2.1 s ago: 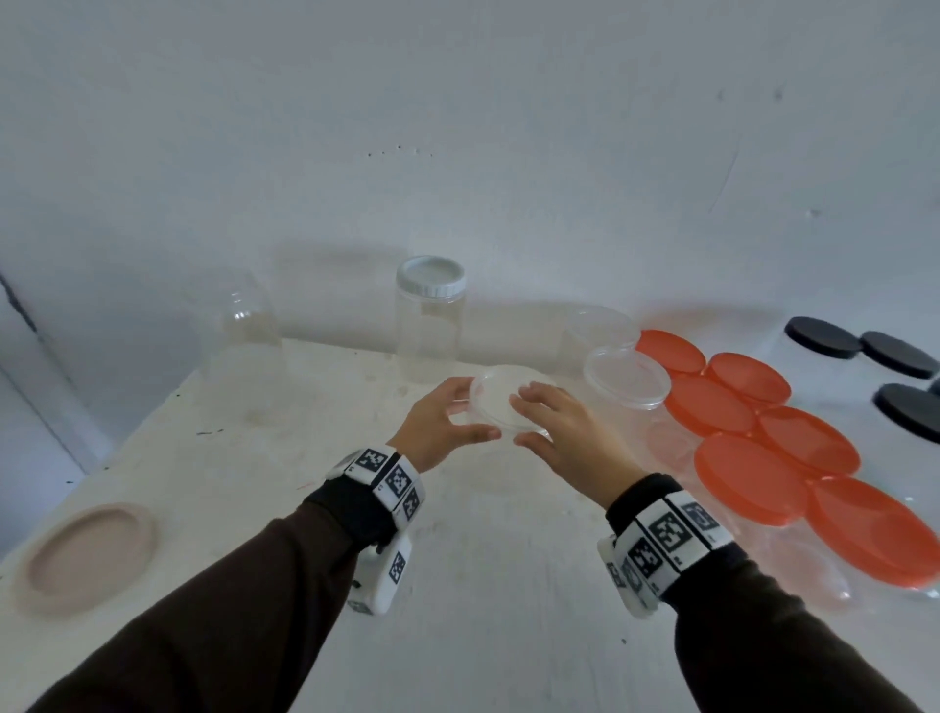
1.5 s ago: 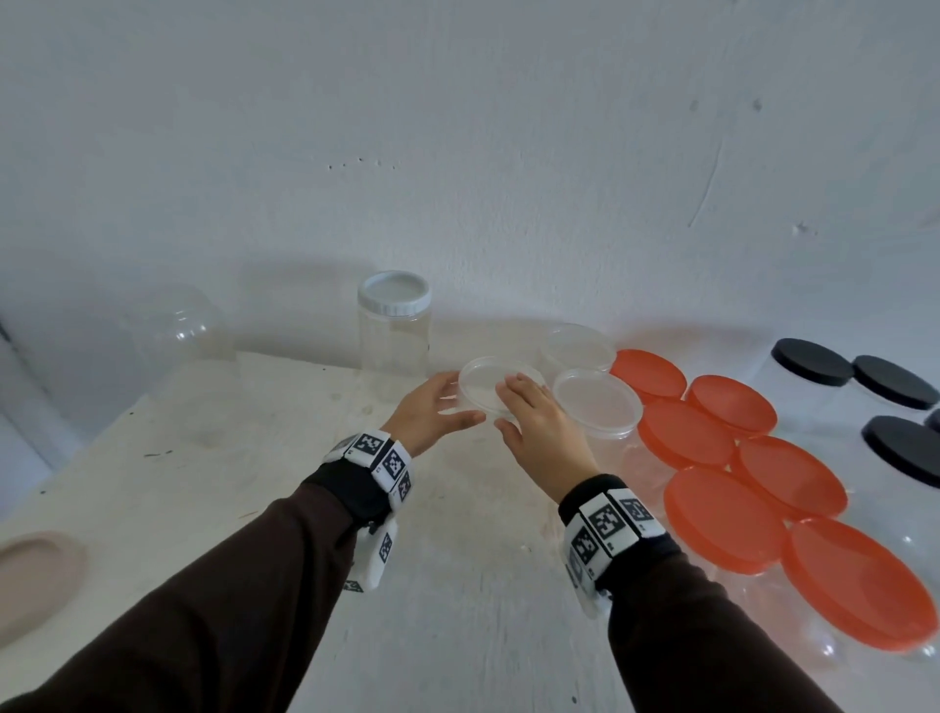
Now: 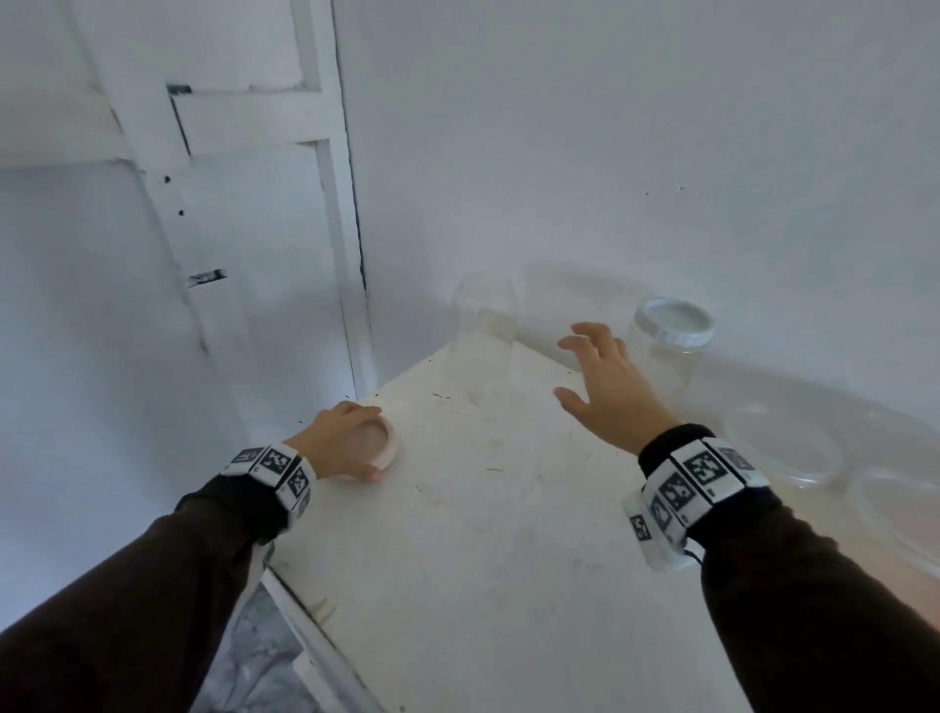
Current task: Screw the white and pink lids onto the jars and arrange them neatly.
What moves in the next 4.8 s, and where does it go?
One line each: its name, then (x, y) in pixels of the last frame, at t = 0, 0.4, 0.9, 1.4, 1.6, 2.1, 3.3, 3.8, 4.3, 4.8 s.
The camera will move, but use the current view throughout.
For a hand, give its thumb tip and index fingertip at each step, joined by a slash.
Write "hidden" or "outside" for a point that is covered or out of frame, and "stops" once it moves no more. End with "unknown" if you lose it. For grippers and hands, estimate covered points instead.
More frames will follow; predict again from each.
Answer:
pink lid: (373, 442) (345, 405) (291, 383) (333, 367) (373, 363) (473, 358) (677, 436) (665, 434) (646, 433) (651, 444)
tall clear jar: (485, 332) (485, 332) (477, 335) (477, 344) (497, 364) (573, 414) (633, 500) (634, 495) (621, 494) (626, 501)
left hand: (382, 473)/(378, 407) (359, 441)/(343, 364) (292, 415)/(292, 339) (340, 401)/(344, 327) (383, 397)/(388, 324) (483, 392)/(486, 315) (698, 485)/(703, 403) (665, 509)/(641, 371) (663, 504)/(643, 403) (665, 507)/(664, 420)
right hand: (557, 389)/(563, 342) (470, 334)/(476, 279) (469, 332)/(467, 269) (486, 372)/(518, 313) (514, 413)/(543, 340) (564, 476)/(621, 432) (627, 538)/(665, 489) (701, 503)/(721, 384) (634, 473)/(610, 382) (672, 492)/(603, 408)

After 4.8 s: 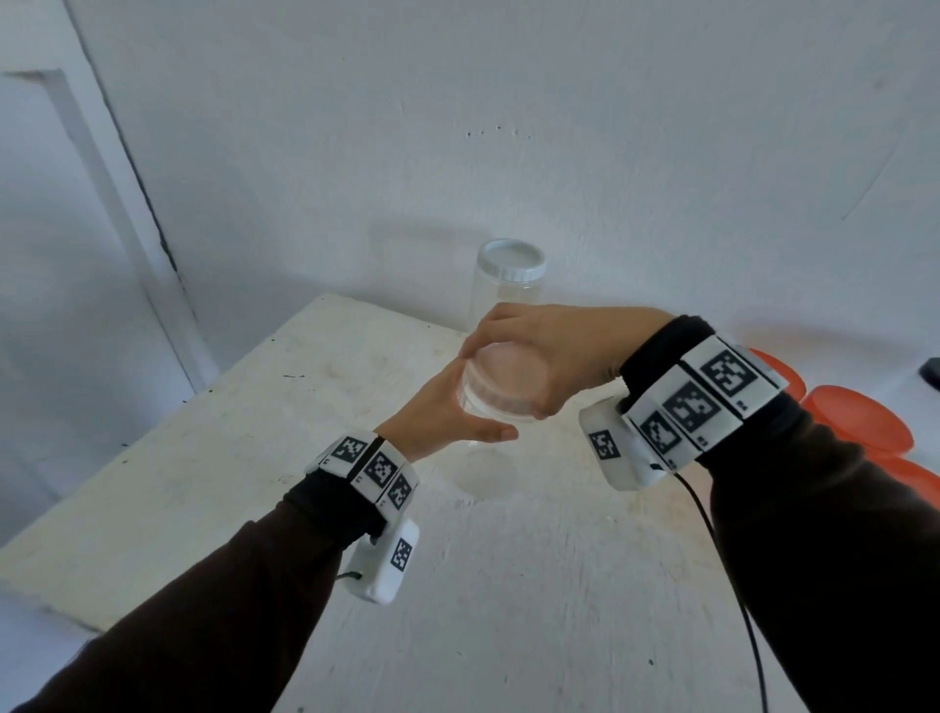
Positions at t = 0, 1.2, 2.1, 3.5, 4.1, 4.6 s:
pink lid: (505, 378) (511, 380) (407, 322) (335, 227) (338, 229) (329, 221)
tall clear jar: (492, 437) (499, 441) (406, 381) (323, 265) (324, 266) (322, 258)
tall jar with white lid: (508, 285) (508, 285) (508, 285) (395, 276) stops
left hand: (523, 433)/(514, 353) (529, 437)/(515, 352) (423, 372)/(387, 309) (335, 259)/(325, 222) (337, 261)/(331, 223) (321, 239)/(299, 179)
right hand: (527, 417)/(456, 354) (513, 422)/(461, 345) (482, 302)/(507, 258) (374, 264)/(428, 244) (373, 266)/(426, 244) (392, 279)/(453, 241)

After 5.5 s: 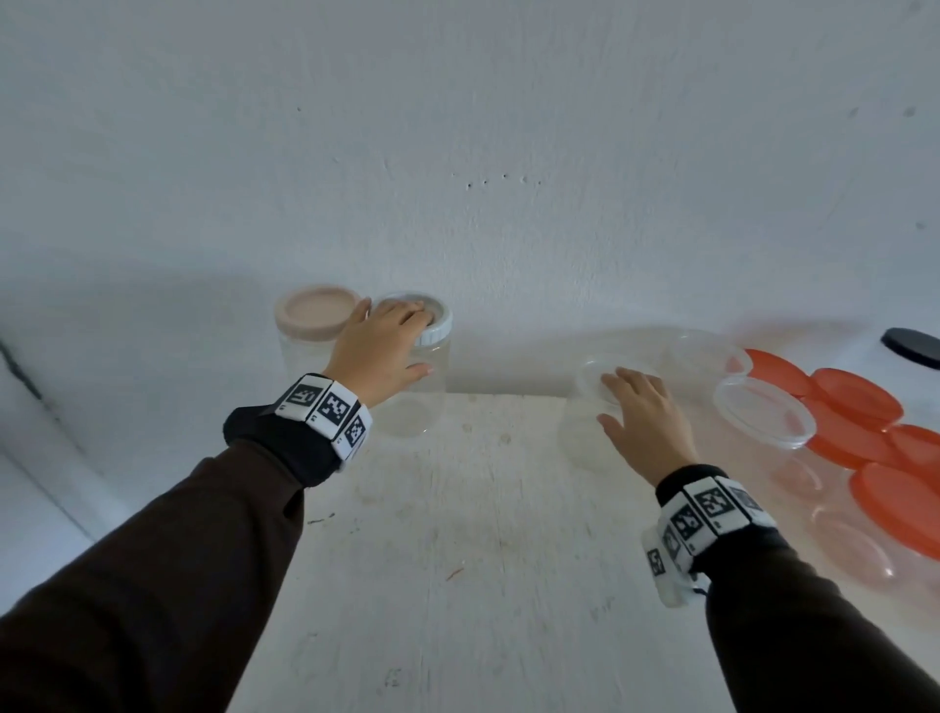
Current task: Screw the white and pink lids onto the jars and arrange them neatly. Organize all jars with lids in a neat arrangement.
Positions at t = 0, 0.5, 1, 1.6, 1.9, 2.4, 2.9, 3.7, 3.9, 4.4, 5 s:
clear jar with clear lid: (607, 407) (501, 382) (487, 376) stops
clear jar with clear lid: (754, 434) (754, 434) (754, 434) (754, 434) (749, 429) (614, 407) (571, 382) stops
clear jar with clear lid: (705, 372) (705, 372) (705, 372) (705, 372) (705, 372) (705, 372) (705, 372) (705, 372) (699, 372) (683, 428) (699, 439)
left hand: (433, 362)/(430, 310) (434, 362)/(431, 310) (434, 362)/(428, 310) (429, 364)/(422, 309) (429, 367)/(422, 312) (432, 365)/(427, 309) (432, 364)/(427, 309) (429, 366)/(425, 311) (430, 365)/(426, 310) (467, 345)/(438, 307) (755, 489)/(701, 399)
right hand: (604, 412)/(608, 373) (493, 388)/(492, 347) (475, 381)/(475, 342) (664, 413)/(669, 378) (745, 445)/(745, 413) (622, 417)/(613, 385) (578, 388)/(567, 359) (639, 360)/(645, 332) (692, 377)/(699, 347) (674, 442)/(670, 395) (858, 523)/(886, 483)

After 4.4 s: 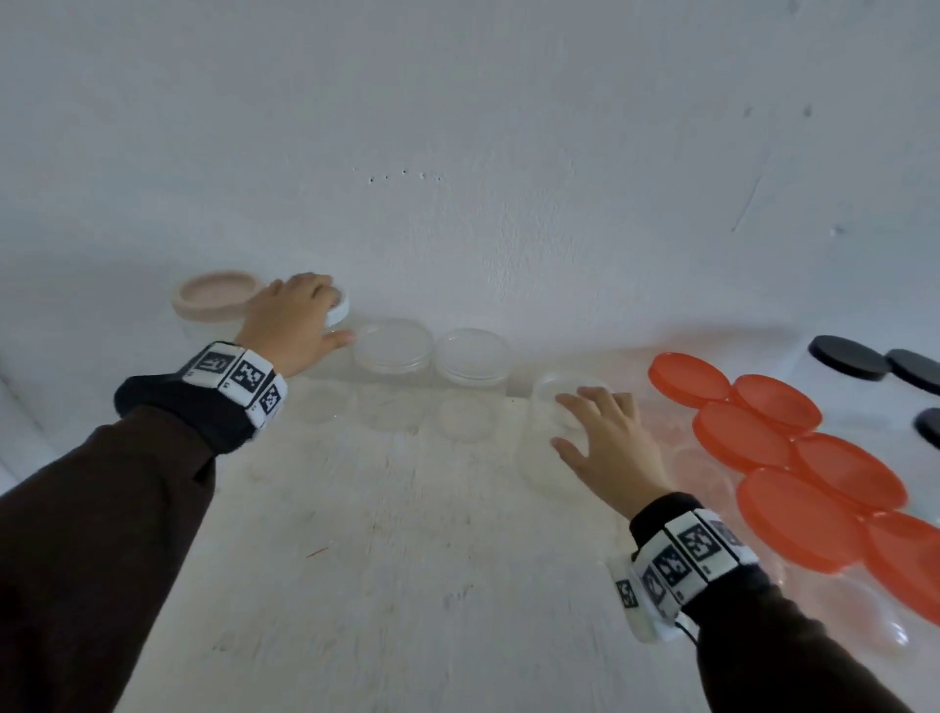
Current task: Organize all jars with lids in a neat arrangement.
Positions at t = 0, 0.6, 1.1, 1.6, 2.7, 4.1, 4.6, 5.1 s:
clear jar with clear lid: (568, 423) (577, 434) (592, 400) (467, 304) (450, 293) (440, 302) stops
jar with orange lid: (793, 537) (762, 524) (664, 497) (563, 436) (546, 398) (554, 403) stops
jar with orange lid: (737, 453) (737, 453) (737, 453) (737, 453) (737, 453) (737, 453) (660, 471) (596, 341)
jar with orange lid: (902, 582) (902, 582) (902, 582) (902, 582) (902, 582) (902, 582) (801, 565) (691, 502)
left hand: (355, 331)/(334, 295) (615, 484)/(592, 396) (627, 434)/(604, 357) (494, 319)/(478, 263) (475, 307)/(460, 260) (658, 401)/(646, 364) (690, 516)/(682, 452) (627, 374)/(620, 312)
right hand: (554, 435)/(558, 390) (735, 528)/(773, 490) (659, 529)/(653, 460) (567, 464)/(557, 407) (541, 414)/(540, 365) (807, 532)/(831, 492) (818, 609)/(803, 517) (702, 533)/(678, 456)

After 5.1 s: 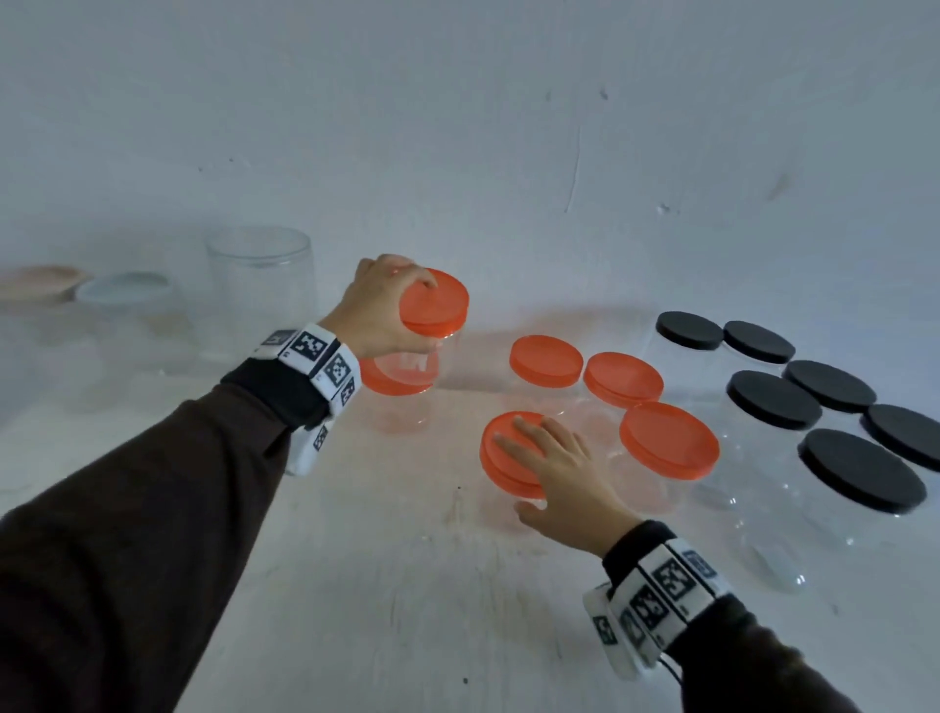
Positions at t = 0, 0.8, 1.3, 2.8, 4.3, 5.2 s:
jar with orange lid: (430, 320) (406, 322) stops
jar with orange lid: (520, 472) (455, 469) (455, 469) (455, 469) (485, 333) (483, 328)
jar with orange lid: (543, 376) (543, 376) (542, 371) (476, 386) stops
left hand: (439, 347)/(435, 288) (422, 337)/(415, 290) (423, 337)/(421, 295) stops
right hand: (512, 498)/(493, 425) (450, 439)/(440, 399) (521, 379)/(525, 349) (434, 467)/(414, 403) (465, 369)/(515, 320) (617, 451)/(635, 417)

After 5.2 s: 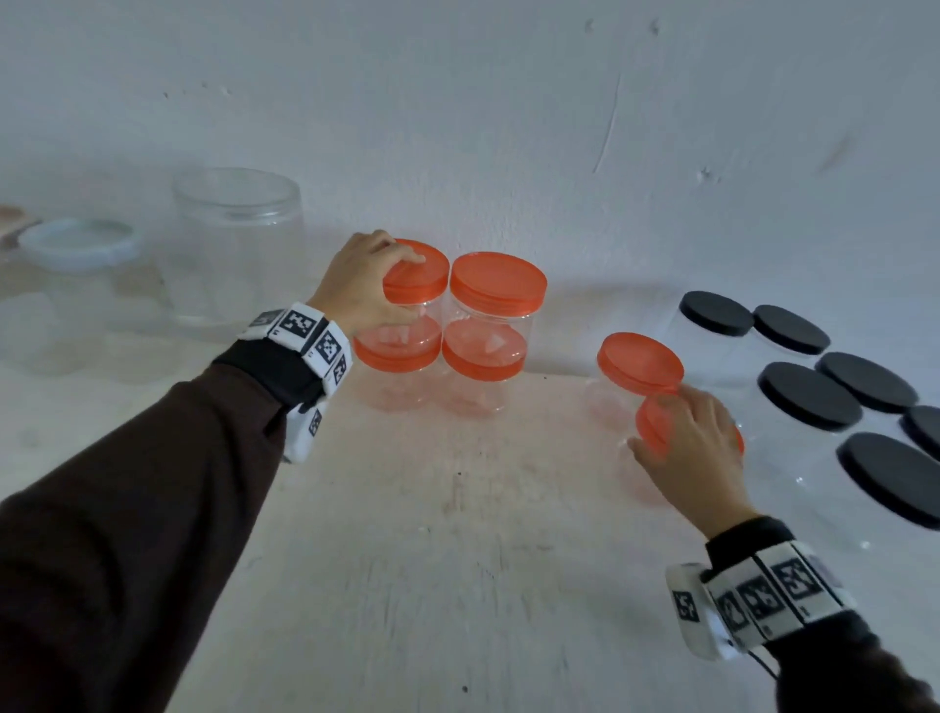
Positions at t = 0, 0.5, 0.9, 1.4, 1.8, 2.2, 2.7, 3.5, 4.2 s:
jar with orange lid: (681, 444) (577, 422) (564, 390) (565, 389) (565, 389) (565, 376) stops
jar with orange lid: (636, 378) (636, 378) (636, 378) (641, 384) (660, 413) (665, 409) (665, 409) (627, 355) (592, 320)
right hand: (634, 445)/(655, 407) (570, 454)/(569, 409) (555, 404)/(554, 359) (598, 415)/(631, 351) (584, 409)/(610, 352) (556, 384)/(555, 349) (577, 396)/(610, 343) (594, 384)/(629, 318) (554, 339)/(648, 299)

